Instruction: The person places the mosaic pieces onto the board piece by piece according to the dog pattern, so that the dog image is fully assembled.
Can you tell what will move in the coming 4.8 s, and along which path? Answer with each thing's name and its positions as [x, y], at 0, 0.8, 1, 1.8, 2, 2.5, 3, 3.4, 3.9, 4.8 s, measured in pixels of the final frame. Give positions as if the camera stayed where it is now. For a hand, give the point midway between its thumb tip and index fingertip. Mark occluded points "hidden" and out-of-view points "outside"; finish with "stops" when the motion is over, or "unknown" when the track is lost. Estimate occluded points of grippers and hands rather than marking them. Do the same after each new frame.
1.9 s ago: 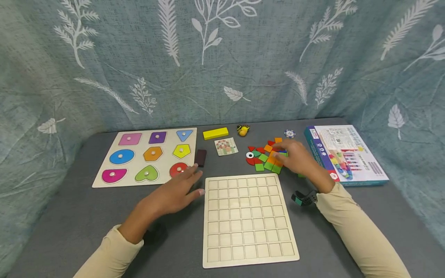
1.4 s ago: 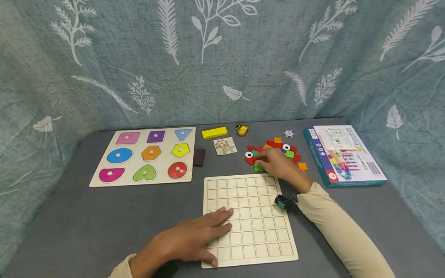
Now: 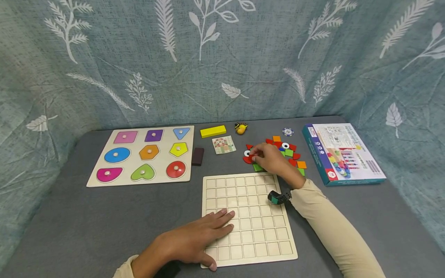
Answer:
red quarter-circle tile: [254, 158] [226, 177] [222, 182] stops
orange square tile: [279, 162] [279, 162] [279, 162] [279, 162] [279, 162] [276, 161] [273, 159] [272, 159] [273, 154] [236, 176]
right hand: [242, 157] [218, 174] [213, 179] [218, 170] [231, 164] [259, 153] [267, 159] [266, 159] [260, 157] [227, 171]

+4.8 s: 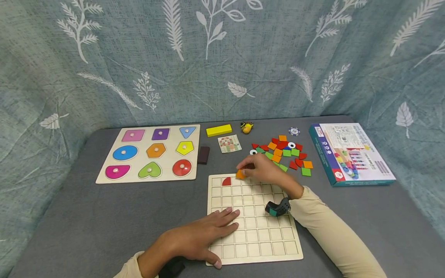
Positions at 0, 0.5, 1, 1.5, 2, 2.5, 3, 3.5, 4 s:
red quarter-circle tile: [252, 159] [252, 159] [252, 159] [252, 159] [252, 159] [253, 158] [251, 161] [245, 177] [245, 181]
right hand: [231, 169] [226, 175] [229, 169] [244, 157] [241, 160] [244, 156] [241, 160] [236, 173] [235, 176]

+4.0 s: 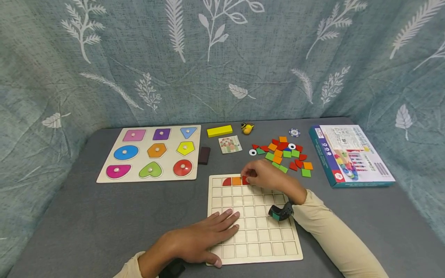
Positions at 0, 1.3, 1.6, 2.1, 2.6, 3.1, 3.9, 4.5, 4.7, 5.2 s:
red quarter-circle tile: [265, 148] [265, 148] [265, 148] [265, 148] [267, 147] [262, 147] [242, 163] [231, 175] [227, 179] [217, 189]
right hand: [235, 176] [257, 152] [254, 148] [254, 149] [254, 151] [248, 150] [232, 162] [223, 172] [219, 176] [209, 185]

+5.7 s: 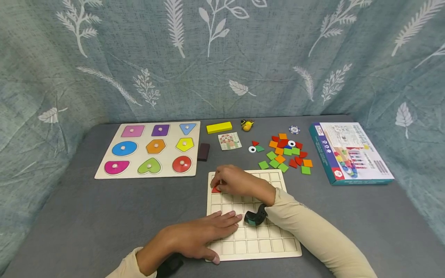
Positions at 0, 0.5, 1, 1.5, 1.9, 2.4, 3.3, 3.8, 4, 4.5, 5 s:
green square tile: [271, 155] [271, 155] [271, 155] [271, 155] [271, 155] [271, 155] [271, 155] [271, 155] [274, 156] [264, 154] [244, 165]
right hand: [206, 186] [216, 172] [233, 161] [247, 154] [248, 150] [249, 148] [256, 147] [262, 153] [261, 154] [252, 152] [235, 161]

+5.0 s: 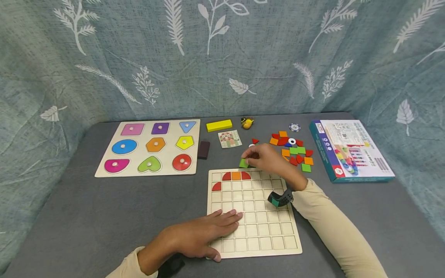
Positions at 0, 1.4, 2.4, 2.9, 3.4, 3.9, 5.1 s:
green square tile: [244, 163] [217, 197] stops
red quarter-circle tile: [282, 141] [282, 141] [282, 141] [282, 141] [280, 144] [281, 149] [262, 155]
right hand: [235, 159] [207, 192] [243, 154] [265, 143] [266, 145] [269, 149] [248, 157]

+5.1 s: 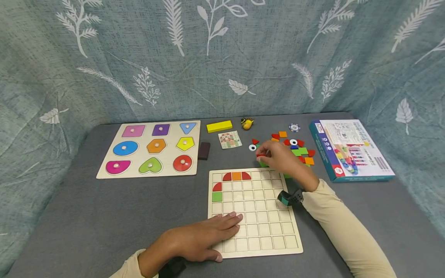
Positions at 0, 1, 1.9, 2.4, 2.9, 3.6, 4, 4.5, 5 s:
red quarter-circle tile: [262, 154] [231, 182] [216, 205] stops
right hand: [248, 157] [221, 180] [208, 200] [207, 200] [207, 195] [232, 163] [245, 148] [242, 144] [240, 147]

